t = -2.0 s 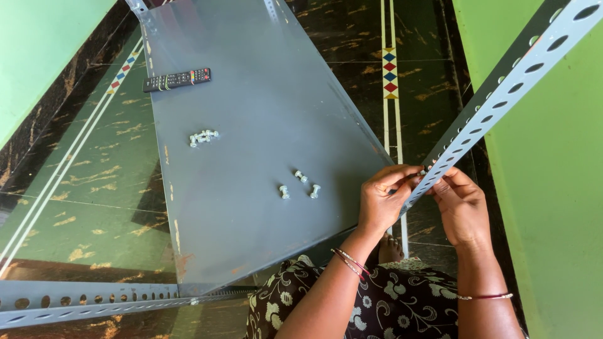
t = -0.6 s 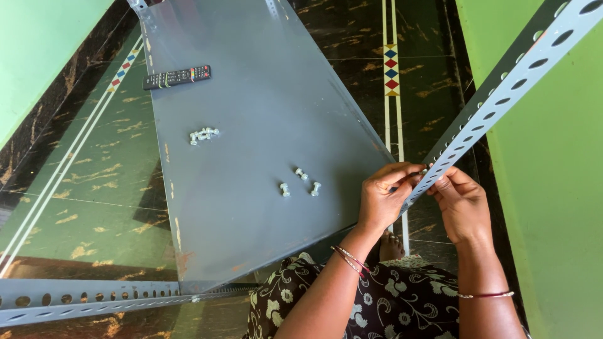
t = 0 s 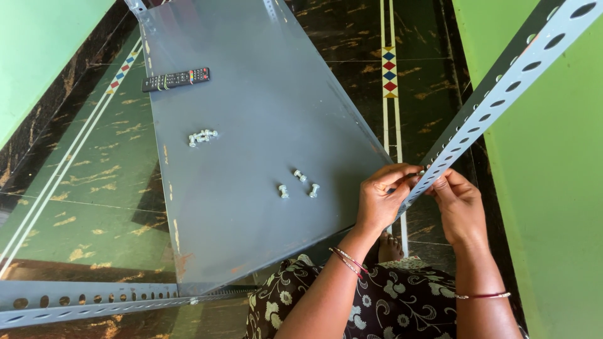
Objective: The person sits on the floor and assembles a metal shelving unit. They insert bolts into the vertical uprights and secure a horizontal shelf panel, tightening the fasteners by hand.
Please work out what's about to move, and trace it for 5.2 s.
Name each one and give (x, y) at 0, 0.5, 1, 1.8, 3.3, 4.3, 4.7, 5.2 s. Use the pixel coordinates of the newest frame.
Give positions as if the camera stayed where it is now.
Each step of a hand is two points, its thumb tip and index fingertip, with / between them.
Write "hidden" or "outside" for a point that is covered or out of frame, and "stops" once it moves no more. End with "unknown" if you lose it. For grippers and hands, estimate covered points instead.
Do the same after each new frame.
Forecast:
small silver bolt: (426, 171) (425, 172) (426, 172) (427, 171) (452, 168) (404, 235) (395, 233) (398, 232)
small silver nut: (420, 173) (420, 174) (421, 173) (422, 173) (408, 167) (385, 227) (389, 231) (393, 231)
left hand: (417, 178)/(421, 168) (417, 179)/(420, 169) (418, 178)/(421, 168) (418, 178)/(421, 168) (403, 171)/(407, 160) (383, 230)/(389, 219) (385, 231)/(391, 222) (389, 232)/(396, 223)
right hand: (433, 173)/(424, 172) (435, 173)/(425, 174) (436, 175)/(431, 170) (435, 175)/(436, 166) (455, 170)/(450, 160) (410, 242)/(409, 230) (401, 239)/(398, 228) (404, 239)/(401, 228)

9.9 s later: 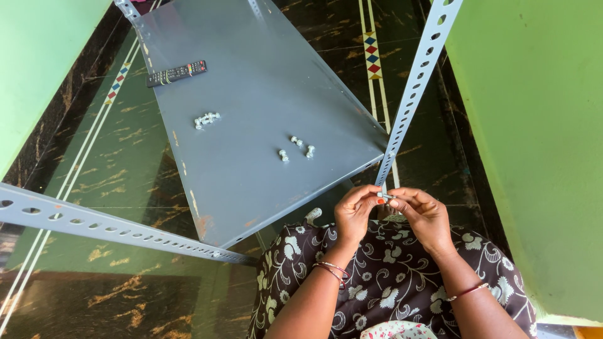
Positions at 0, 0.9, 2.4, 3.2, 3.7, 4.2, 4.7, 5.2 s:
left hand: (380, 196)/(378, 184) (379, 201)/(380, 190) (380, 197)/(385, 198) (380, 197)/(385, 208) (382, 196)/(387, 210) (378, 194)/(383, 207) (384, 199)/(388, 207) (390, 206)/(394, 203)

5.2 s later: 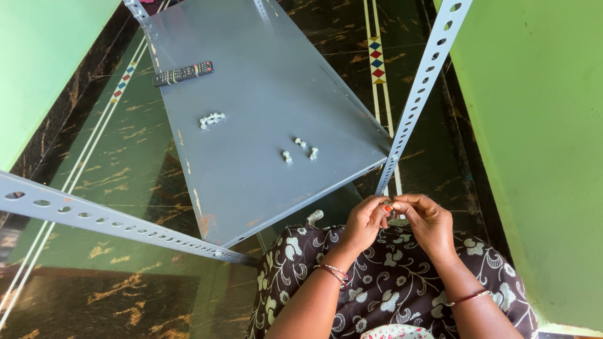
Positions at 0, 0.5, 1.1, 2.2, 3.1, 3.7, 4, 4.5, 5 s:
small silver bolt: (392, 203) (393, 201) (392, 199) (388, 199) (295, 146) (310, 143) (306, 142) (299, 139) (299, 139)
left hand: (391, 208)/(396, 204) (387, 204)/(391, 196) (388, 205)/(390, 193) (378, 199)/(386, 190) (295, 140)/(291, 137) (316, 140)/(311, 125) (317, 132)/(304, 114) (257, 216)/(255, 199) (179, 238)/(134, 225)
right hand: (397, 206)/(397, 199) (397, 208)/(396, 195) (398, 207)/(396, 198) (401, 205)/(396, 198) (402, 207)/(396, 205) (406, 213)/(398, 212) (404, 212)/(394, 212) (408, 211)/(400, 210) (408, 206)/(402, 203)

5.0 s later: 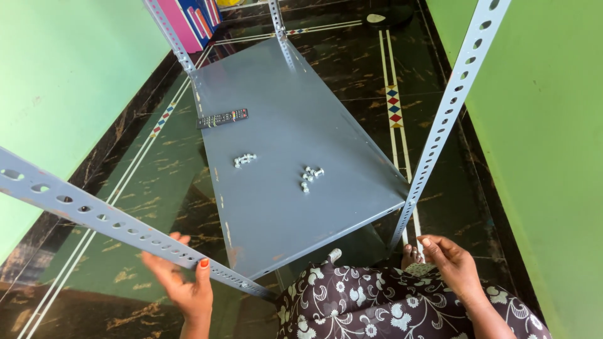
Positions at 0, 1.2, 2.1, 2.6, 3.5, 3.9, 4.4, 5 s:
grey metal shelving unit: (284, 141) (292, 123) (315, 106) (340, 123) (380, 136) (389, 142) (387, 132) (391, 142)
left hand: (206, 257)/(167, 242) (289, 224)/(273, 214) (363, 166)/(352, 155) (281, 139)/(286, 151) (364, 204)/(362, 207) (392, 208)/(386, 208) (314, 244)/(305, 233) (224, 221)/(230, 222)
right hand: (427, 243)/(421, 239) (452, 111)/(478, 91) (398, 214)/(408, 203) (476, 243)/(480, 240) outside outside (573, 215)/(584, 204) (530, 203)/(561, 216)

